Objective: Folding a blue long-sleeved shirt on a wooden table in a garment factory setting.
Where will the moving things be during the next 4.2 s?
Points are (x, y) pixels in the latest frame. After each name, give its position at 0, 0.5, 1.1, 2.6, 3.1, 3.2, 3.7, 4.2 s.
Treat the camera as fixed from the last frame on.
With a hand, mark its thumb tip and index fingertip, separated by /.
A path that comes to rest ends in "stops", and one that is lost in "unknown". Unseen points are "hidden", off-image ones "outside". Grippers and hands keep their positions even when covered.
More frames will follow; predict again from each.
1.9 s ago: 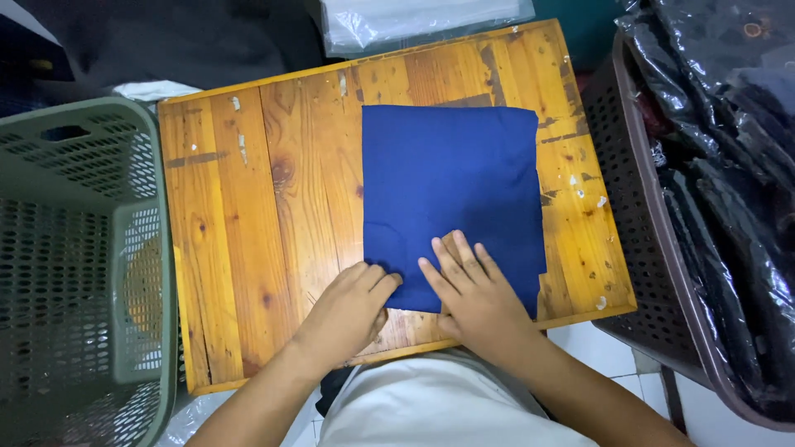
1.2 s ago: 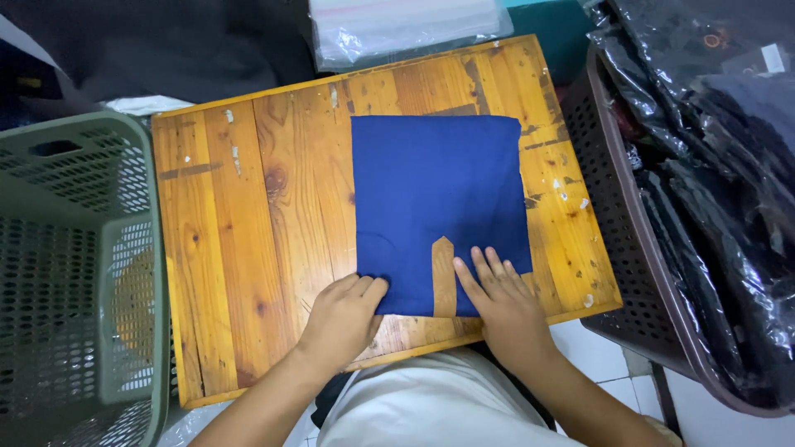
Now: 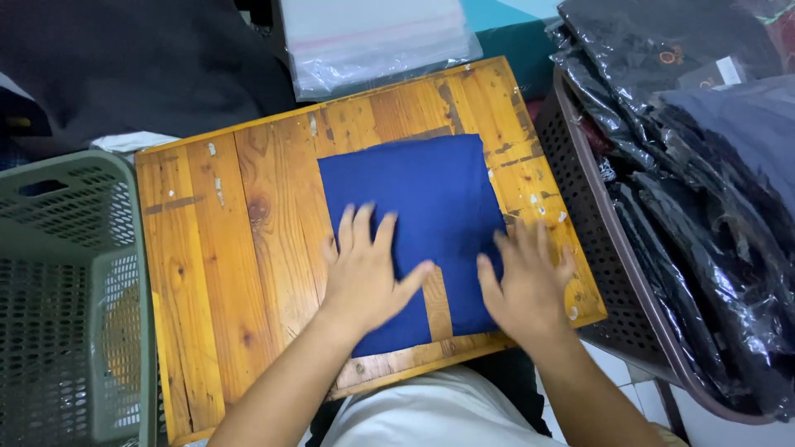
left hand: (431, 269)/(394, 217) (453, 201)/(437, 160) (451, 199)/(424, 159) (447, 180)/(435, 140) (454, 187)/(435, 141) (453, 187)/(435, 139) (455, 188)/(436, 140) (425, 166)/(423, 125)
right hand: (479, 258)/(496, 238) (474, 200)/(493, 174) (481, 200)/(493, 202) (414, 311)/(450, 227) (421, 316)/(461, 241) (409, 309)/(445, 241) (379, 341)/(415, 249) (397, 305)/(414, 250)

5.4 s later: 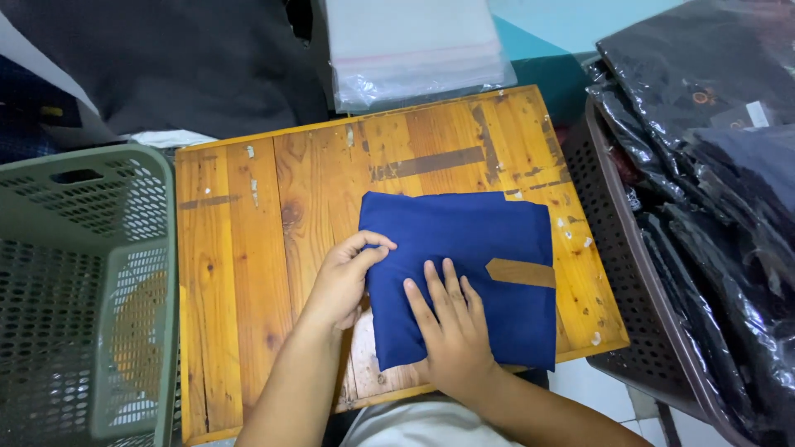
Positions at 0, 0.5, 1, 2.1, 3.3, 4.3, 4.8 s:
blue long-sleeved shirt: (460, 279) (425, 258) (445, 291) (424, 252) (429, 251) stops
left hand: (386, 248)/(391, 248) (361, 277)/(339, 213) (367, 328)/(366, 256) (349, 298)/(354, 240) (374, 280)/(362, 250) (406, 299)/(409, 271) (454, 318)/(443, 263)
right hand: (385, 359)/(407, 283) (471, 305)/(447, 268) (539, 274)/(536, 222) (468, 257)/(484, 223) (499, 293)/(517, 265) (503, 306)/(517, 263) (398, 199)/(391, 188)

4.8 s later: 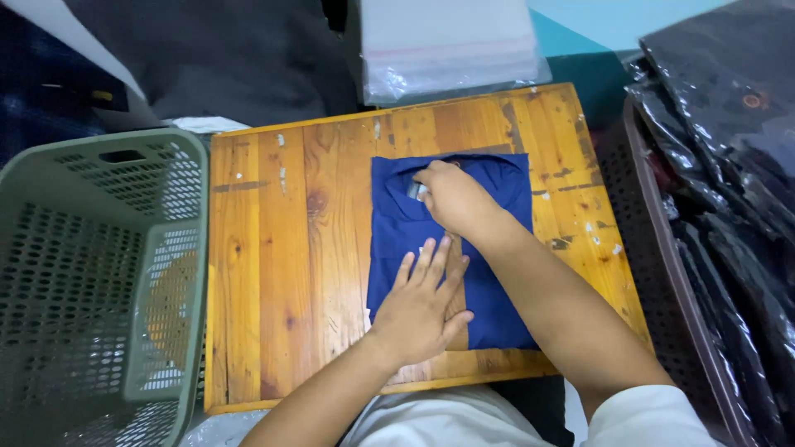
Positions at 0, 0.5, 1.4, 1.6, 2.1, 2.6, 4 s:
left hand: (472, 316)/(464, 260) (471, 311)/(466, 259) (421, 262)/(422, 225) (435, 268)/(425, 226) (446, 327)/(455, 284) (487, 340)/(503, 309) (385, 341)/(369, 318)
right hand: (423, 193)/(417, 182) (462, 173)/(453, 163) (510, 270)/(511, 235) (528, 298)/(532, 267) (542, 300)/(544, 280) (530, 337)/(536, 310) (547, 325)/(549, 305)

